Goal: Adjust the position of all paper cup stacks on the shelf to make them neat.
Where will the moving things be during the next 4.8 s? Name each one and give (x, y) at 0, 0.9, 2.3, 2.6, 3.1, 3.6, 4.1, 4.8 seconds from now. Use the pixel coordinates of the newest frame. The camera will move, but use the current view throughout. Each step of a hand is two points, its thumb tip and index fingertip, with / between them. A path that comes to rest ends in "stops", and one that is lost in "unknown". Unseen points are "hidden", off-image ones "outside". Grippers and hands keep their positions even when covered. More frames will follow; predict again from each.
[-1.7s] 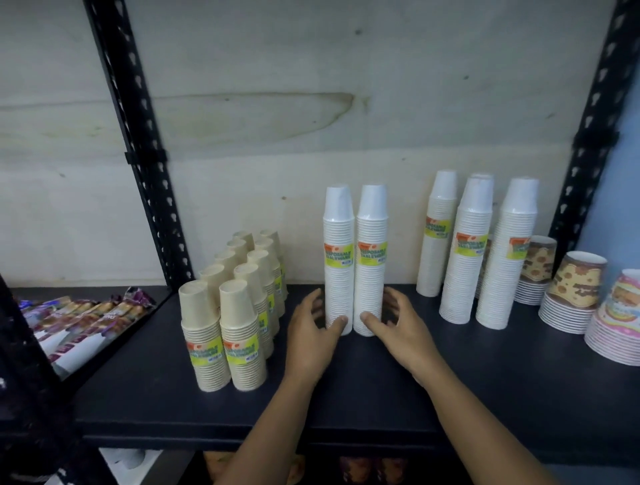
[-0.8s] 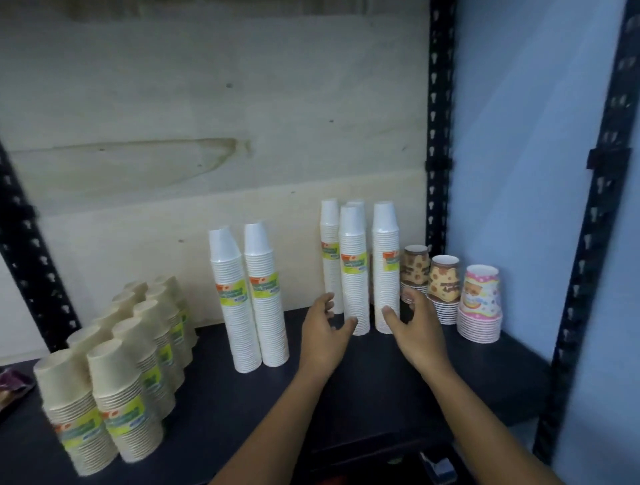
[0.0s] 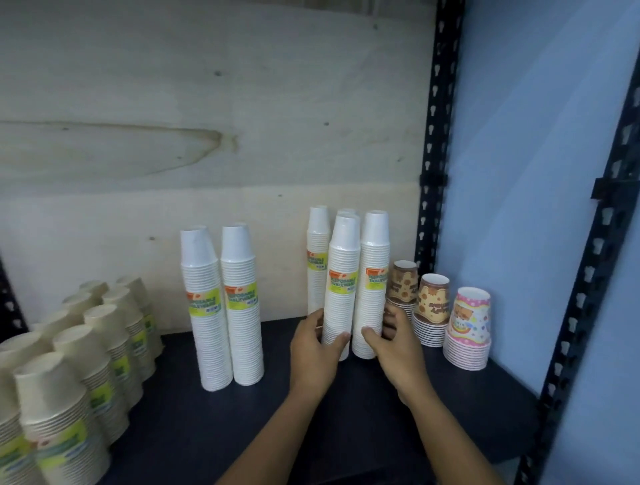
tall white paper cup stack: (341, 287) (205, 334) (199, 326) stops
tall white paper cup stack: (372, 284) (249, 329) (240, 323) stops
tall white paper cup stack: (346, 212) (346, 212) (346, 212) (346, 212) (346, 212) (346, 212) (346, 212) (345, 272)
left hand: (347, 333)/(330, 308) (215, 394)/(193, 358) (212, 389)/(193, 350) (212, 388)/(193, 347) (211, 390)/(197, 352) (208, 400)/(177, 371) (308, 388)/(289, 358) (322, 303)/(311, 294)
right hand: (364, 329)/(379, 304) (231, 393)/(254, 358) (231, 383)/(258, 351) (232, 383)/(257, 350) (232, 383)/(257, 356) (238, 384)/(271, 353) (330, 380)/(353, 348) (343, 307)/(355, 291)

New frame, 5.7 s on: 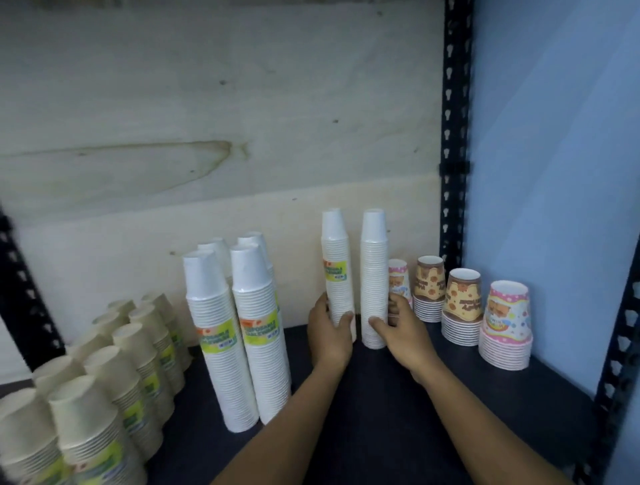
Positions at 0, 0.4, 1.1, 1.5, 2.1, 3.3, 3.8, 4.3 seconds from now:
tall white paper cup stack: (337, 275) (349, 295) (249, 388) (208, 389) (211, 370) (217, 363) stops
tall white paper cup stack: (374, 278) (387, 297) (304, 368) (264, 372) (274, 362) (259, 361) stops
left hand: (350, 313)/(339, 292) (366, 345)/(351, 318) (275, 453)/(247, 407) (242, 451)/(199, 412) (239, 446)/(193, 395) (230, 456)/(212, 408) (224, 454)/(213, 400) (226, 455)/(215, 399)
right hand: (370, 319)/(379, 296) (382, 348)/(393, 318) (293, 444)/(316, 395) (263, 446)/(292, 398) (249, 463)/(296, 376) (249, 458)/(282, 389) (253, 448)/(283, 390) (255, 449)/(284, 393)

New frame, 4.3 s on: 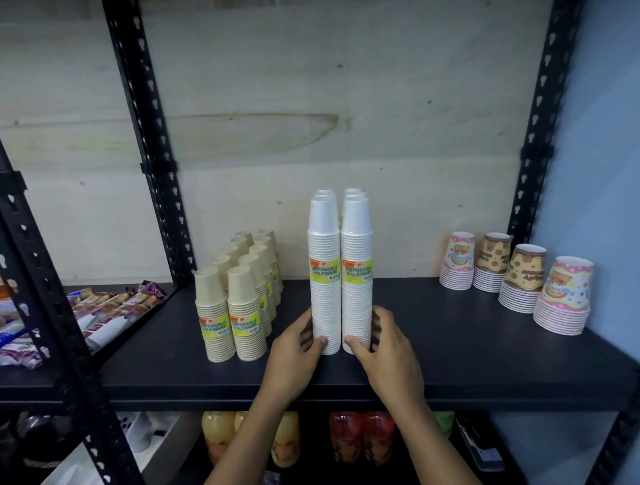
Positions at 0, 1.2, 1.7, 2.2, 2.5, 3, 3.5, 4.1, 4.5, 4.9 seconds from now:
pink teddy bear cup stack: (458, 261) (458, 261) (458, 261) (459, 261) (452, 268) (434, 288) stops
pink teddy bear cup stack: (565, 295) (565, 295) (565, 295) (565, 293) (560, 296) (496, 283) (472, 292) stops
left hand: (324, 338)/(318, 302) (460, 306)/(441, 282) (485, 243)/(465, 226) (465, 254)/(448, 230) (458, 261)/(438, 233) (443, 283)/(419, 252) (447, 314)/(403, 275) (437, 323)/(414, 293) stops
right hand: (346, 337)/(368, 306) (530, 299)/(548, 288) (565, 268)/(589, 250) (557, 298)/(585, 257) (551, 302)/(599, 271) (492, 290)/(509, 257) (477, 298)/(479, 266) (465, 316)/(475, 284) stops

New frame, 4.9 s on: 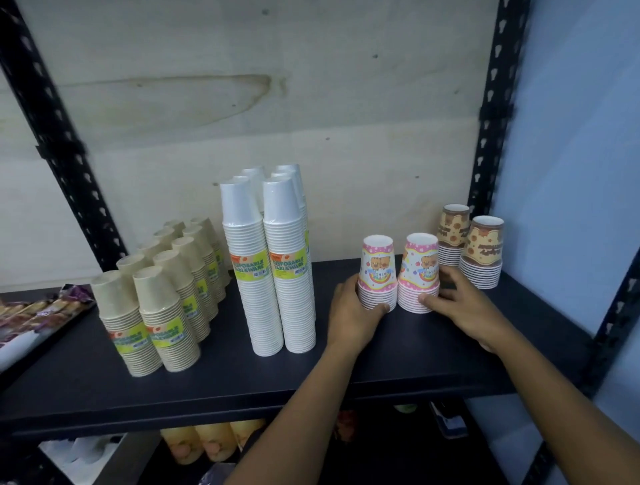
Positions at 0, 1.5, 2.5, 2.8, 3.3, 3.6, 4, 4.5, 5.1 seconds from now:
brown birthday cup stack: (452, 234) (452, 234) (454, 222) (462, 179) (416, 222) (400, 272) (388, 308) (384, 303) (383, 301)
brown birthday cup stack: (483, 252) (483, 252) (491, 249) (520, 222) (491, 244) (461, 279) (443, 303) (440, 300) (433, 298)
left hand: (388, 306)/(368, 275) (472, 210)/(454, 182) (469, 202)/(445, 204) (475, 146)/(452, 147) (432, 179)/(399, 160) (418, 236)/(384, 210) (409, 284)/(377, 257) (392, 338)/(362, 283) (393, 340)/(362, 292)
right hand: (419, 299)/(428, 267) (504, 229)/(517, 205) (488, 245)/(497, 216) (512, 219)/(554, 177) (483, 236)/(514, 199) (451, 273)/(476, 235) (434, 301)/(460, 263) (445, 327)/(458, 282) (439, 331)/(452, 290)

